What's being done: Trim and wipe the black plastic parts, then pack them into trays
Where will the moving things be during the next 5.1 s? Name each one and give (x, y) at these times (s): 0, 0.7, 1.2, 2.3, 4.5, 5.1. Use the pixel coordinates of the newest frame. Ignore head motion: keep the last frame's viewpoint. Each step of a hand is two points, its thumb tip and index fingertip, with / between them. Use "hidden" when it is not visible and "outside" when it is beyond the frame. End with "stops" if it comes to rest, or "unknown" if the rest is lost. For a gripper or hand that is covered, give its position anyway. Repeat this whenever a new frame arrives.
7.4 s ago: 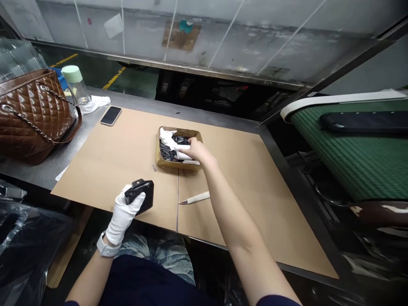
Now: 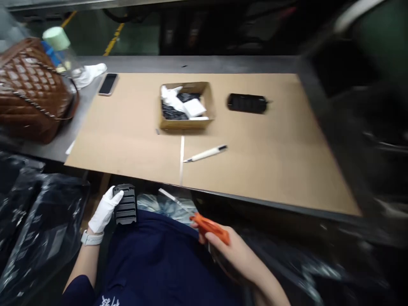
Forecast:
black ribbed plastic part: (126, 204) (231, 223) (316, 297) hidden hidden hidden
black ribbed plastic part: (247, 104) (247, 104) (247, 104) (247, 104) (156, 167) (160, 163)
orange air blow gun: (209, 227) (279, 267) stops
left hand: (123, 189)/(123, 187) (233, 220)/(221, 213) (243, 250)/(239, 234) (171, 211)/(170, 203) (125, 181)/(142, 181) (152, 163)/(174, 156)

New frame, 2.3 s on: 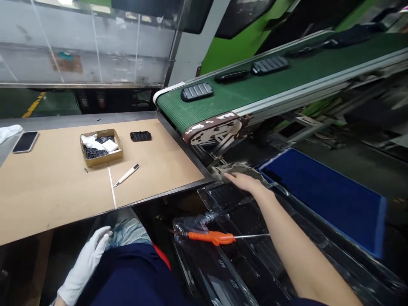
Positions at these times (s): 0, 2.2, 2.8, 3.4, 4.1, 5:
black ribbed plastic part: (141, 136) (92, 201) (93, 195) (92, 197) (74, 198) (96, 200)
white-handled trimming knife: (127, 175) (127, 175) (127, 175) (127, 175) (127, 175) (90, 189)
left hand: (107, 234)/(109, 228) (48, 225)/(66, 215) (71, 194)/(88, 182) unknown

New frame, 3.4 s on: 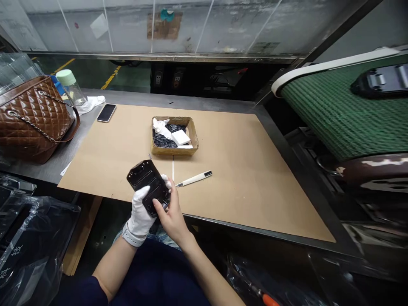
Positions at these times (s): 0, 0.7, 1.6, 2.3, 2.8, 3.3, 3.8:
black ribbed plastic part: (149, 187) (127, 183) (145, 194) (145, 195) (147, 195) (147, 196) (144, 197)
white-handled trimming knife: (194, 178) (194, 178) (162, 191) (157, 191) (161, 186) (162, 186) hidden
right hand: (156, 199)/(167, 177) (176, 146)/(178, 135) (154, 191)/(149, 176) (154, 194)/(149, 179) (147, 184)/(147, 189) (154, 188)/(156, 166) (147, 197)/(141, 177)

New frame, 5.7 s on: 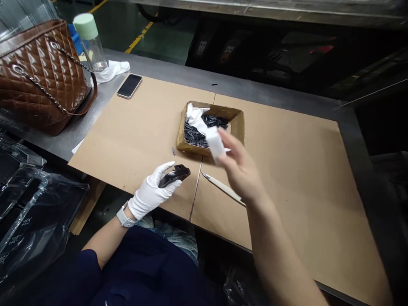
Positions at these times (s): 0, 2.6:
black ribbed plastic part: (175, 176) (159, 176)
white wiping cloth: (196, 117) (157, 157)
white sponge block: (215, 144) (224, 132)
left hand: (179, 182)/(179, 165) (163, 172)/(169, 168)
right hand: (213, 161)/(208, 139) (165, 162)/(160, 140)

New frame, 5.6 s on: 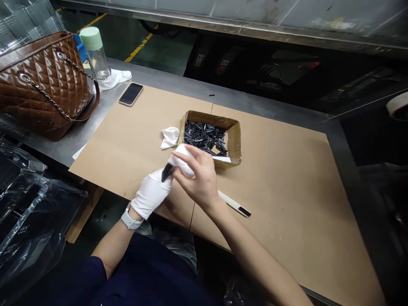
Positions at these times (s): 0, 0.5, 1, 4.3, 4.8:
black ribbed plastic part: (168, 172) (170, 183) hidden (103, 208) (86, 211)
white sponge block: (181, 160) (183, 168) (172, 171) (202, 144) (202, 144)
right hand: (172, 173)/(166, 164) (180, 170)/(177, 168) (169, 178)/(165, 177) unknown

